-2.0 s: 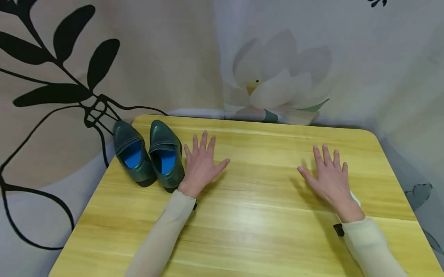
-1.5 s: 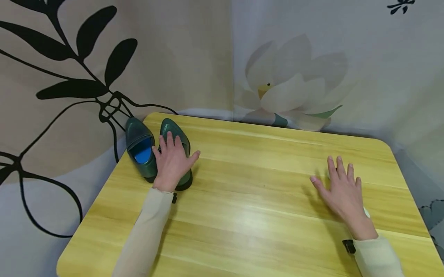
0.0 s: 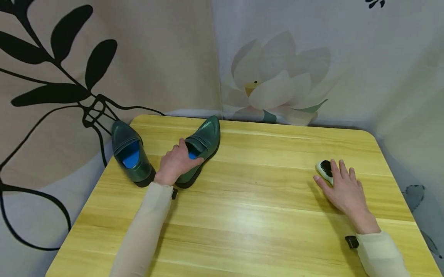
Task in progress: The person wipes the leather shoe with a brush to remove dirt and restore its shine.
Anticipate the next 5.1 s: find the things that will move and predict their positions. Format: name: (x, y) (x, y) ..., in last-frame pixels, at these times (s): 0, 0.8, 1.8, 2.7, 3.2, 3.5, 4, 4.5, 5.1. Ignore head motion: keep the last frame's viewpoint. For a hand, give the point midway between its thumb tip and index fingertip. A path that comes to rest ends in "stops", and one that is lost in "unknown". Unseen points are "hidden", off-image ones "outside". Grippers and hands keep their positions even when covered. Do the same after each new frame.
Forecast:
green leather loafer: (200, 151) (246, 153) (256, 160) (251, 159) (259, 161) (268, 164) (270, 159) stops
white shoe brush with orange spot: (330, 176) (330, 176) (335, 175) (283, 159) (291, 158) (298, 159) (272, 165) (261, 166) (260, 168)
left hand: (188, 150) (229, 148) (240, 152) (228, 153) (239, 153) (247, 157) (240, 153) stops
right hand: (320, 167) (331, 174) (333, 181) (279, 162) (287, 161) (294, 163) (270, 169) (260, 170) (259, 171)

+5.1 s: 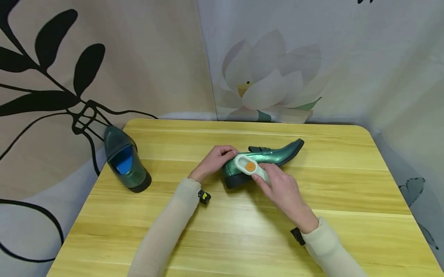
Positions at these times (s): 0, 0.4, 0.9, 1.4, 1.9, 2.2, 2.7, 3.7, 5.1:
white shoe brush with orange spot: (253, 168) (275, 162) (295, 159) (299, 158) (310, 147) (314, 142) (305, 150) (263, 178) (285, 170)
left hand: (234, 153) (236, 158) (242, 160) (243, 159) (243, 159) (243, 159) (238, 158) (233, 155) (234, 153)
right hand: (253, 171) (274, 167) (292, 163) (297, 162) (309, 150) (313, 145) (303, 153) (263, 180) (283, 173)

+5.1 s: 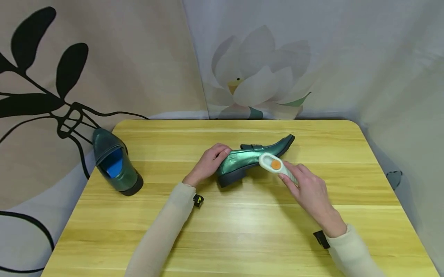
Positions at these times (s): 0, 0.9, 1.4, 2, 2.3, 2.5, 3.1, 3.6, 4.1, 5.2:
white shoe brush with orange spot: (277, 167) (296, 156) (307, 142) (302, 150) (306, 141) (304, 142) (305, 143) (295, 156) (278, 162) (242, 177)
right hand: (276, 170) (295, 159) (306, 143) (301, 153) (305, 144) (303, 145) (303, 146) (294, 158) (278, 165) (243, 179)

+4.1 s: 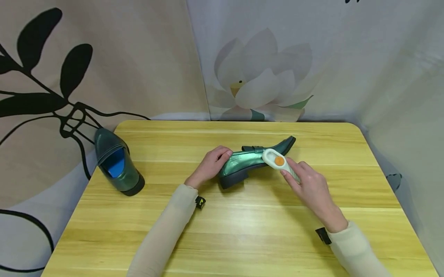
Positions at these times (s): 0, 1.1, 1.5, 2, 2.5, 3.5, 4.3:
white shoe brush with orange spot: (280, 163) (244, 178) (244, 169) (246, 170) (273, 161) (308, 141) (288, 159)
right hand: (279, 166) (244, 179) (243, 171) (248, 170) (273, 163) (307, 142) (287, 162)

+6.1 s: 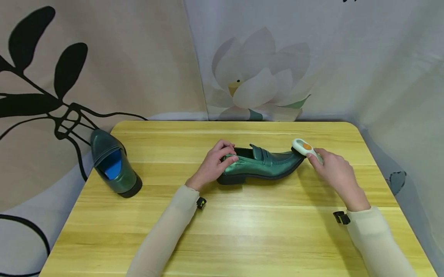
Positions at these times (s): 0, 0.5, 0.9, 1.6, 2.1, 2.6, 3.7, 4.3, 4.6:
green leather loafer: (261, 165) (259, 152) (257, 157) stops
white shoe brush with orange spot: (307, 150) (307, 145) (291, 152) (267, 157) (259, 138) (269, 167) (276, 162) (268, 142) (270, 162)
right hand: (306, 152) (306, 148) (289, 155) (266, 162) (258, 142) (268, 170) (275, 166) (267, 146) (269, 166)

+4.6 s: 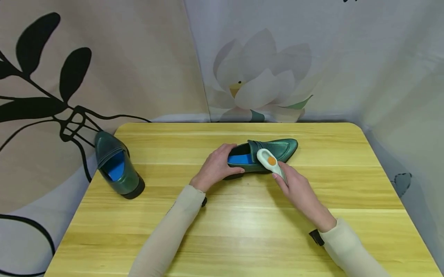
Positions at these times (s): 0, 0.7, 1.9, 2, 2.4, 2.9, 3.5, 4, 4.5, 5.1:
white shoe brush with orange spot: (272, 164) (261, 144) (278, 159) (279, 165) (274, 148) (280, 154) (275, 144) (283, 160) (300, 148) (287, 149)
right hand: (271, 168) (260, 148) (276, 162) (278, 167) (272, 151) (277, 161) (274, 147) (284, 164) (299, 153) (289, 154)

